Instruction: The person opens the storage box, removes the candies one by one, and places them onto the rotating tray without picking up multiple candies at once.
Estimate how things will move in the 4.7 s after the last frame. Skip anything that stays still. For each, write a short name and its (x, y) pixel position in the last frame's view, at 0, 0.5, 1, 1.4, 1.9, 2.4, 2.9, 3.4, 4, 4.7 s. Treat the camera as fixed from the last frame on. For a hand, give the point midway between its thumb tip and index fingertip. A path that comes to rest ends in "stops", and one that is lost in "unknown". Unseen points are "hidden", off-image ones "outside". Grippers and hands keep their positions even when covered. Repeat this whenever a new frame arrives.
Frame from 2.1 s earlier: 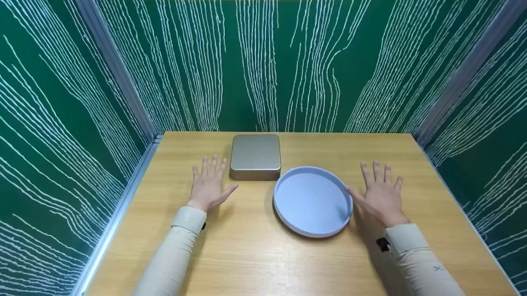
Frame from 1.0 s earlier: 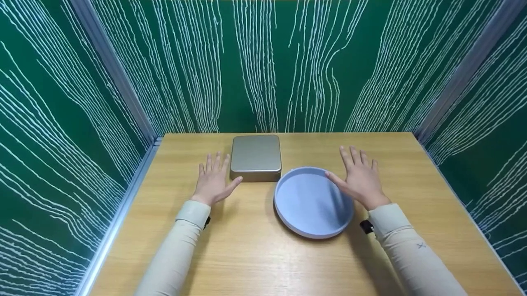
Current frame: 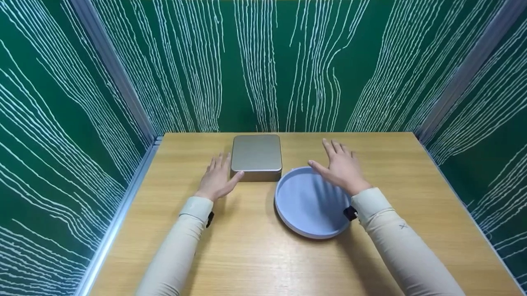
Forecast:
square metal tin base: (257, 163) (257, 163) (257, 163) (257, 163) (257, 163) (257, 163) (256, 162) (256, 162) (252, 163) (246, 168)
square metal tin lid: (257, 153) (257, 153) (257, 153) (257, 153) (257, 153) (257, 153) (256, 153) (256, 153) (252, 154) (246, 157)
left hand: (247, 161) (250, 157) (250, 156) (248, 153) (244, 152) (244, 155) (243, 159) (246, 165) (241, 165) (236, 172)
right hand: (328, 148) (317, 147) (307, 146) (299, 145) (293, 147) (288, 151) (285, 155) (285, 160) (282, 164) (275, 171)

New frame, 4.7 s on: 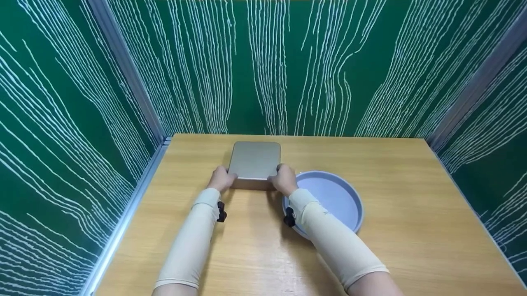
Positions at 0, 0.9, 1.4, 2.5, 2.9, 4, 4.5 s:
square metal tin base: (254, 170) (251, 178) (250, 185) (248, 198) stops
square metal tin lid: (254, 160) (251, 168) (251, 174) (247, 188) stops
left hand: (244, 174) (241, 181) (239, 189) (235, 204) (235, 207) (241, 204) (242, 205)
right hand: (283, 174) (280, 185) (278, 192) (277, 211) (277, 213) (283, 170) (283, 161)

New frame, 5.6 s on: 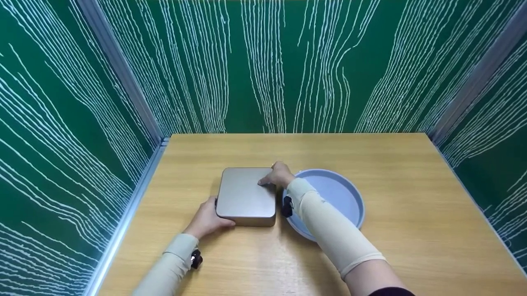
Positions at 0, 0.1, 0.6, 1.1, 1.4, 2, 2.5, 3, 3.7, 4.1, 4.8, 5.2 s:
square metal tin lid: (246, 192) (247, 193) (246, 195) (246, 196) (245, 195) (245, 195) (244, 193) (244, 193) (246, 184) (253, 169) (288, 151) (312, 146)
left hand: (241, 209) (240, 209) (238, 212) (239, 213) (238, 213) (238, 213) (238, 213) (237, 212) (233, 209) (231, 201) stops
right hand: (275, 176) (275, 179) (274, 181) (274, 181) (273, 183) (274, 182) (272, 177) (272, 173) (278, 166) (287, 157) (321, 148) (345, 148)

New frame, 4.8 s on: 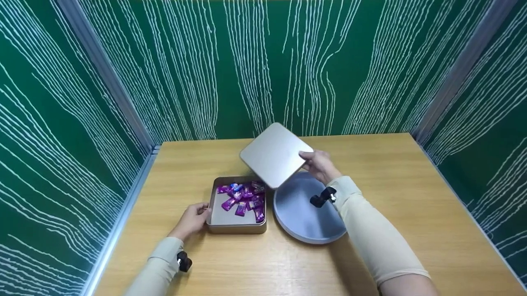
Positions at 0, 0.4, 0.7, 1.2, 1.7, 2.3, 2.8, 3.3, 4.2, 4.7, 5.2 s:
square metal tin lid: (277, 155) (299, 148) (317, 150) (348, 152) (374, 161) (384, 173) (384, 180) (384, 184) (382, 187) stops
right hand: (309, 151) (332, 149) (350, 151) (381, 156) (406, 165) (417, 180) (420, 186) (423, 194) (422, 201) (423, 197) (416, 190)

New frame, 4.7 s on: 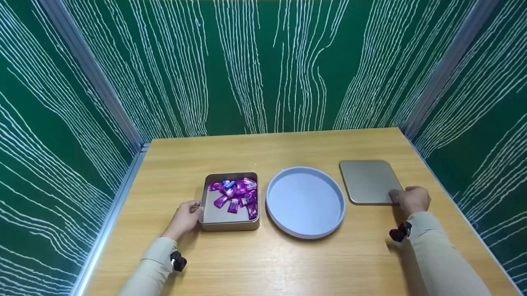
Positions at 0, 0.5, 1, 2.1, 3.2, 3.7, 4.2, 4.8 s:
left hand: (213, 205) (213, 205) (213, 205) (213, 204) (213, 204) (216, 194) (227, 178) (245, 183)
right hand: (411, 190) (405, 183) (392, 179) (364, 190) (353, 198) (350, 203) stops

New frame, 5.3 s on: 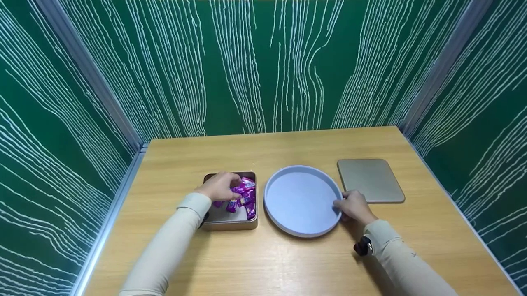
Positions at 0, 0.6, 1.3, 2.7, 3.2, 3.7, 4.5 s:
purple wrapped candy: hidden hidden hidden (245, 188) (259, 182) (281, 184) (301, 199)
left hand: (252, 190) (255, 198) (255, 201) (254, 189) (268, 182) (290, 184) (309, 198)

